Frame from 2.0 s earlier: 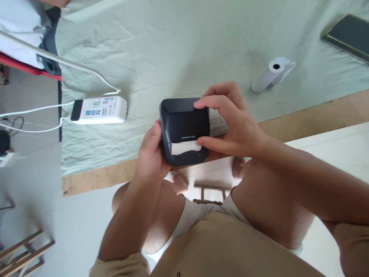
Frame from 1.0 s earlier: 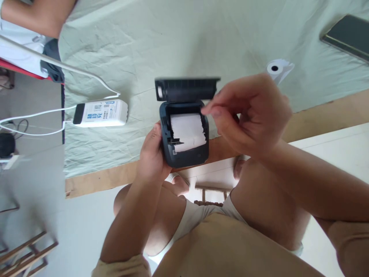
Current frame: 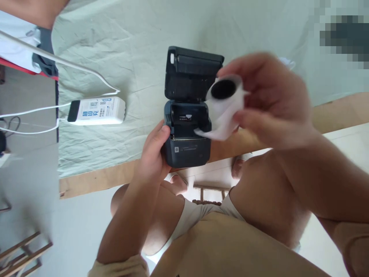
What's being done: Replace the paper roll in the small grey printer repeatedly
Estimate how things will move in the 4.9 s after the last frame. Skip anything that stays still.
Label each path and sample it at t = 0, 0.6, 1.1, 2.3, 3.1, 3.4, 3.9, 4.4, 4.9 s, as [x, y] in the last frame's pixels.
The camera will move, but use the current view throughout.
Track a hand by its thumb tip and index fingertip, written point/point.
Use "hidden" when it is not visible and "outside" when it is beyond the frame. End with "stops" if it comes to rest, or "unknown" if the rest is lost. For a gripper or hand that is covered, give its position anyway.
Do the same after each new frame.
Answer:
white paper roll with narrow core: [287, 64] [287, 64] [268, 77] [183, 129] [189, 132] hidden hidden hidden hidden
left hand: [166, 120]/[178, 125] [164, 116]/[181, 125] [167, 115]/[182, 121] [171, 126]/[180, 126] [192, 151]/[181, 124] [193, 151]/[180, 124] [184, 134]/[181, 124] [178, 136]/[178, 128] [177, 134]/[179, 127]
right hand: [221, 120]/[207, 92] [218, 115]/[217, 92] [247, 85]/[256, 65] [189, 135]/[195, 143] [218, 108]/[215, 81] [224, 117]/[232, 118] [197, 134]/[225, 137] [194, 136]/[228, 150] [193, 135]/[221, 152]

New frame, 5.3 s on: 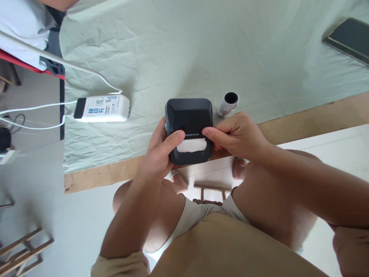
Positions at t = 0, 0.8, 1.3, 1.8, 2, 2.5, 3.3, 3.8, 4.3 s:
thin paper roll with wide black core: [228, 104] [228, 104] [228, 104] [228, 104] [228, 104] [228, 104] [227, 104] [242, 86] [194, 119]
white paper roll with narrow core: hidden hidden [193, 135] [192, 125] [193, 124] [282, 58] [259, 81] stops
left hand: [181, 128]/[183, 121] [160, 111]/[180, 121] [172, 114]/[181, 122] [167, 110]/[179, 125] [159, 110]/[177, 119] [158, 107]/[180, 120] [160, 109]/[181, 118] [166, 108]/[186, 121] [181, 119]/[184, 119]
right hand: [197, 131]/[222, 149] [203, 129]/[230, 142] [206, 124]/[219, 121] [198, 123]/[191, 114] [200, 125]/[181, 107] [256, 70]/[262, 65] [228, 109]/[213, 89] [232, 100]/[240, 50] [203, 116]/[194, 123]

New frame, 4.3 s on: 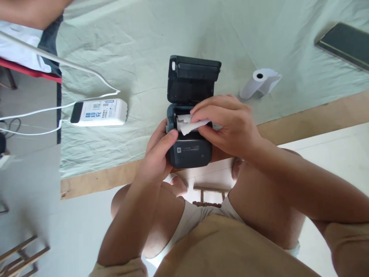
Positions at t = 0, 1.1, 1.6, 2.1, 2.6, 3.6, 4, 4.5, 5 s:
thin paper roll with wide black core: [191, 123] [190, 131] hidden hidden hidden hidden hidden hidden [191, 127]
left hand: [178, 123]/[182, 123] [190, 142]/[175, 110] [192, 144]/[174, 112] [182, 129]/[180, 119] [187, 129]/[184, 126] [185, 128]/[184, 124] [159, 117]/[175, 119] [163, 117]/[176, 125] [171, 118]/[183, 120]
right hand: [201, 120]/[191, 127] [216, 119]/[222, 78] [215, 109]/[213, 89] [198, 137]/[190, 104] [196, 136]/[189, 106] [199, 137]/[192, 109] [199, 139]/[192, 108] [197, 143]/[196, 106] [201, 111]/[198, 119]

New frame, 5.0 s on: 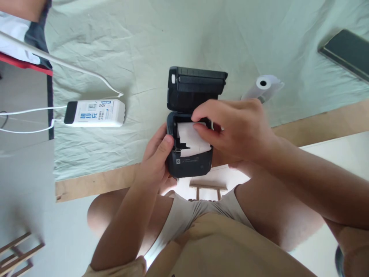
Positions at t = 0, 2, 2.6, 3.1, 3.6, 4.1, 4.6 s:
thin paper roll with wide black core: [193, 135] [289, 65] stops
white paper roll with narrow core: [259, 88] [247, 111] [192, 138] [192, 139] hidden hidden hidden
left hand: [174, 127]/[185, 126] [176, 127]/[183, 123] [178, 130]/[183, 126] [194, 153]/[182, 125] [195, 161]/[180, 126] [183, 136]/[185, 122] unknown
right hand: [204, 119]/[201, 126] [222, 119]/[226, 99] [198, 137]/[199, 146] [210, 130]/[216, 124] [204, 143]/[203, 114] [201, 146]/[197, 113] [200, 151]/[195, 116]

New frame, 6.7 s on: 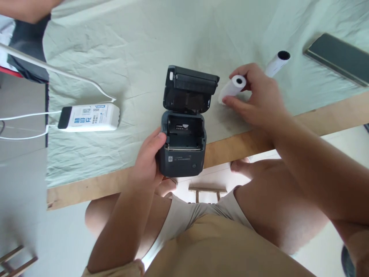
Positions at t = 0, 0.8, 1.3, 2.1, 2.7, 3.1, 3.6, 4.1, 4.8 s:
thin paper roll with wide black core: [277, 64] [271, 72] [191, 126] [182, 132] [179, 137] [183, 142] hidden hidden hidden
right hand: [220, 102]/[226, 86] [261, 84]/[258, 53] [203, 129]/[197, 128] [192, 123]/[183, 124] [184, 154]/[183, 161] [216, 106]/[216, 75] [192, 140]/[185, 113] [193, 141]/[185, 115] [192, 152]/[187, 118]

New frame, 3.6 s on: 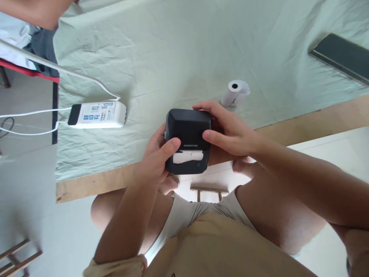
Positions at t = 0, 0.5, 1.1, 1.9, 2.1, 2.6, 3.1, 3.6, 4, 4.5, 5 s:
small dark grey printer: [188, 142] [189, 142] [185, 138] [185, 138] [185, 134] [187, 138] stops
thin paper roll with wide black core: hidden hidden hidden hidden [186, 135] [188, 133] [331, 13] [271, 63] [264, 73] stops
white paper roll with narrow core: [232, 93] [232, 93] [232, 93] [232, 93] [232, 93] [232, 93] [232, 93] [232, 93] [232, 93] [231, 92] [188, 125]
left hand: [184, 134]/[182, 132] [178, 123]/[184, 129] [165, 119]/[173, 132] [169, 117]/[175, 133] [166, 118]/[172, 132] [166, 116]/[175, 128] [166, 116]/[176, 131] [165, 115]/[177, 127] [166, 116]/[177, 127] [164, 117]/[176, 129] [176, 124]/[180, 131]
right hand: [197, 137]/[191, 111] [198, 138]/[191, 113] [197, 148]/[193, 116] [195, 134]/[191, 125] [210, 103]/[198, 104] [196, 127]/[193, 126] outside [252, 76]/[267, 59] [245, 86]/[242, 65] [228, 99]/[221, 76] [198, 124]/[194, 129]

